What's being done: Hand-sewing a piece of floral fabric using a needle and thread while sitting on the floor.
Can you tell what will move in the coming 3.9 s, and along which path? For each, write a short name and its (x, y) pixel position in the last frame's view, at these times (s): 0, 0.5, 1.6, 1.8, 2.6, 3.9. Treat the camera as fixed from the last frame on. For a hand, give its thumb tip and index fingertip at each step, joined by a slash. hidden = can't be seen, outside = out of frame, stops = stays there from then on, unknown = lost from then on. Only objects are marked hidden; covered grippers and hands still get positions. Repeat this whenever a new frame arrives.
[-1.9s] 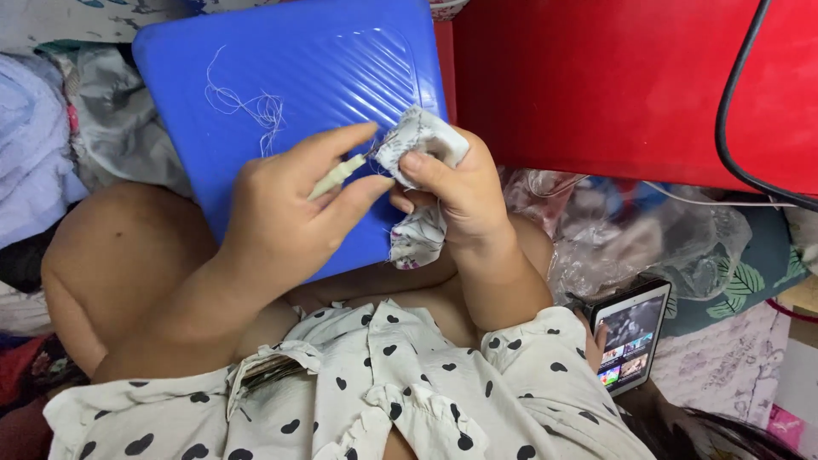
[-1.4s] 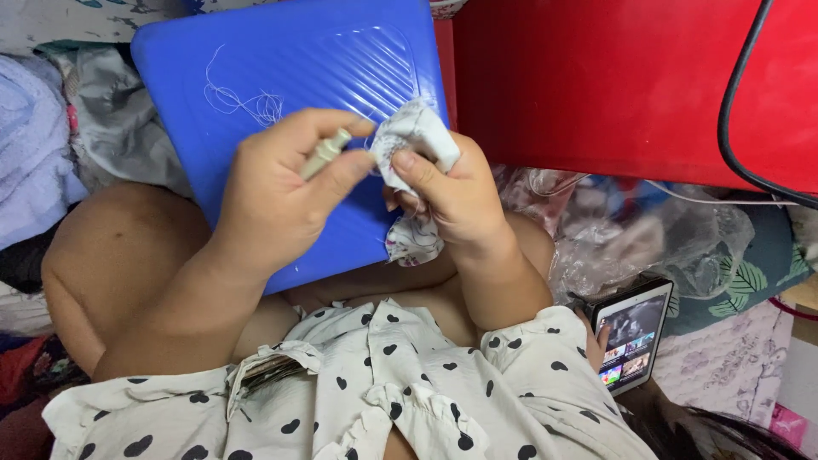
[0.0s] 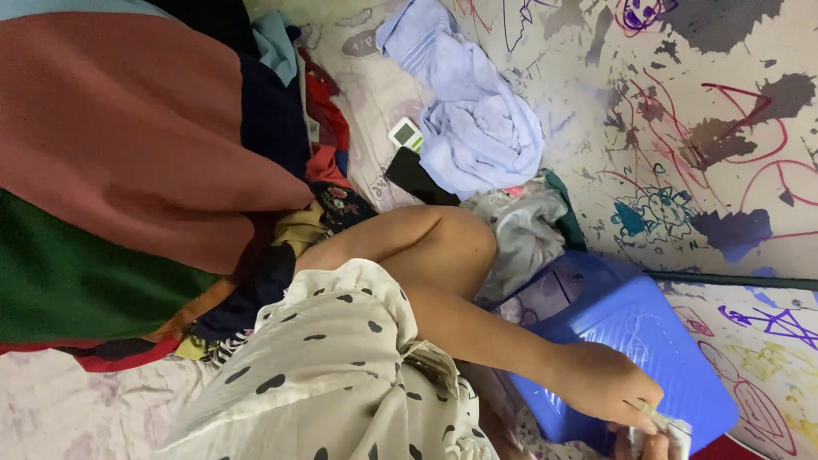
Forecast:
white floral fabric strip: (647, 453) (666, 457) outside outside outside outside
left hand: (644, 426)/(625, 418) (645, 432)/(637, 420) outside outside (680, 444)/outside (642, 417)/(688, 439)

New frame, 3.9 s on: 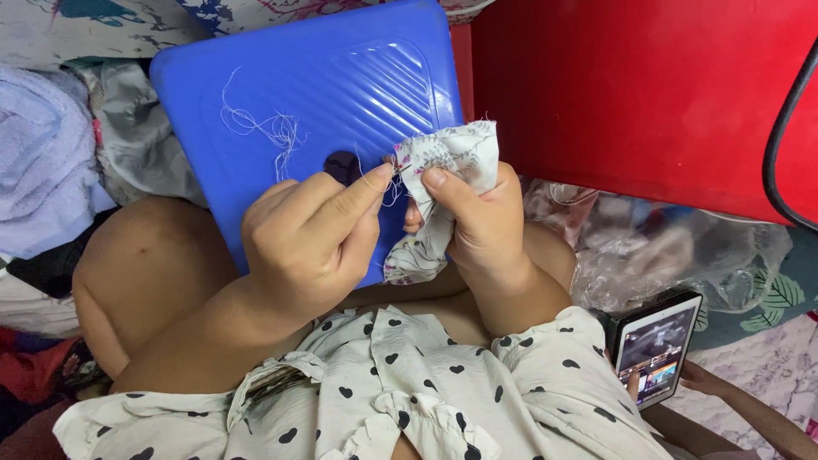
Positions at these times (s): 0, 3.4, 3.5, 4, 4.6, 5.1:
white floral fabric strip: (437, 192) (451, 210) (452, 209) (433, 206) (464, 192) (455, 182)
cream-handled seam ripper: hidden hidden (305, 151) (328, 187) (291, 153) (349, 217)
right hand: (433, 178)/(420, 170) (473, 205)/(438, 187) (480, 208)/(442, 188) (476, 182)/(411, 167) (536, 161)/(490, 163) (557, 151)/(489, 107)

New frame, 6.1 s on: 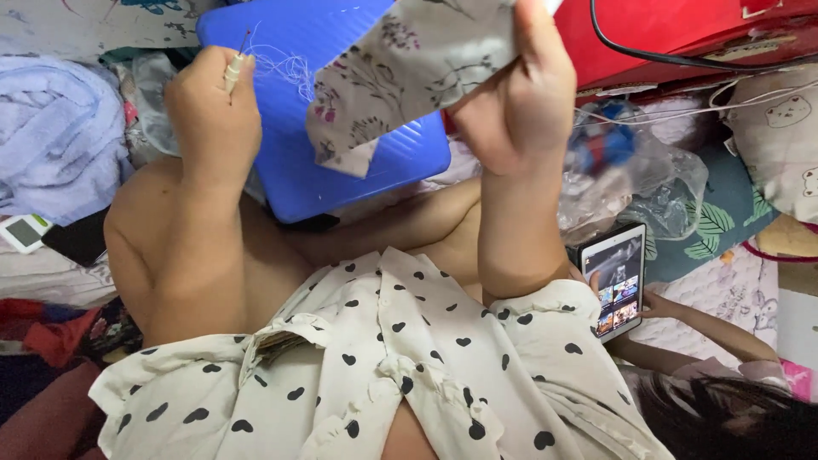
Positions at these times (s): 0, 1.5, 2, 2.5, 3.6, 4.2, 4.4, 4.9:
white floral fabric strip: (409, 74) hidden (386, 168) (380, 163) (339, 157) (349, 150) (354, 155) (352, 158)
cream-handled seam ripper: (234, 70) (215, 37) (248, 69) (238, 149) (253, 140) (254, 144) (247, 151) (211, 158)
left hand: (249, 62)/(244, 76) (247, 50)/(216, 39) (270, 78)/(247, 75) (258, 139)/(254, 137) (269, 131)/(254, 134) (270, 135)/(255, 137) (264, 141)/(249, 144) (233, 150)/(212, 151)

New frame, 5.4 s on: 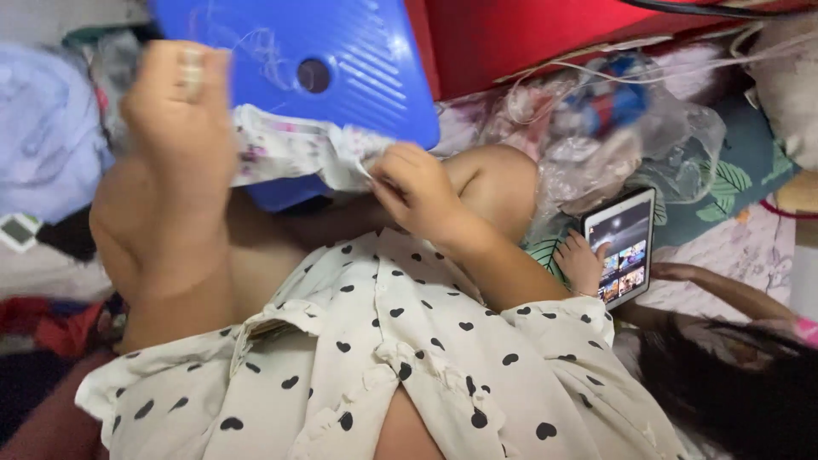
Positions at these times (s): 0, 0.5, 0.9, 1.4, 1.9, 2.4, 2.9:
white floral fabric strip: (320, 149) (520, 237) (389, 209) (175, 189) hidden hidden hidden
cream-handled seam ripper: (190, 74) (156, 59) (139, 62) outside (159, 67) (232, 45) (198, 32)
tangle of loose white thread: (256, 51) (256, 51) (186, 46) hidden hidden hidden hidden
left hand: (223, 58)/(210, 67) (181, 57)/(154, 39) (162, 54)/(148, 46) outside (223, 62)/(209, 88) (259, 45)/(231, 41) (216, 25)/(201, 24)
right hand: (374, 183)/(376, 181) (563, 193)/(560, 194) (398, 157)/(384, 153) (155, 151)/(136, 112) (245, 91)/(202, 61) (517, 157)/(520, 157) (668, 90)/(658, 100)

